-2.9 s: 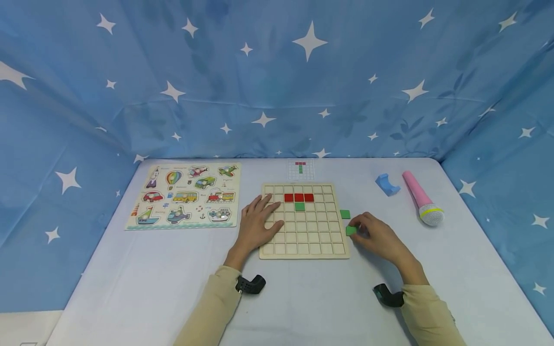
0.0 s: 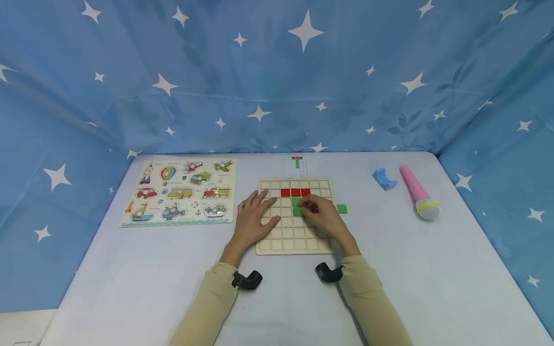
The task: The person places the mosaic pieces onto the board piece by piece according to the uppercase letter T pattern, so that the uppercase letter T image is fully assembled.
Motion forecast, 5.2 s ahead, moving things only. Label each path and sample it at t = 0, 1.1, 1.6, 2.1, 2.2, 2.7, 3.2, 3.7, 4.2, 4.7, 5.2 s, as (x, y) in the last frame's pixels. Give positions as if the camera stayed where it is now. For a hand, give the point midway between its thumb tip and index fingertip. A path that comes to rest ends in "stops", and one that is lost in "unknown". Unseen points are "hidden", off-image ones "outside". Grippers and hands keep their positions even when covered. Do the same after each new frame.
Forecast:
green square mosaic tile: (342, 209) (342, 209) (342, 209) (342, 209) (342, 209) (342, 209) (342, 209) (345, 209) (345, 206) (338, 205) (328, 205)
right hand: (304, 208) (303, 208) (302, 209) (306, 207) (309, 206) (331, 200) (348, 199) (351, 208) (352, 203) (346, 200) (336, 201)

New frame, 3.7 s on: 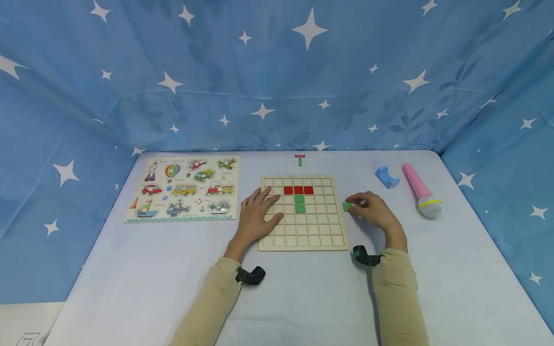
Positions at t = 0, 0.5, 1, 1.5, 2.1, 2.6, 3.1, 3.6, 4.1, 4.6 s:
green square mosaic tile: (347, 207) (347, 203) (340, 202) (331, 202) (318, 205) (309, 209) (304, 214) (302, 218) (302, 219) hidden
right hand: (353, 205) (355, 201) (348, 198) (339, 198) (325, 202) (315, 205) (309, 211) (307, 215) (307, 215) unknown

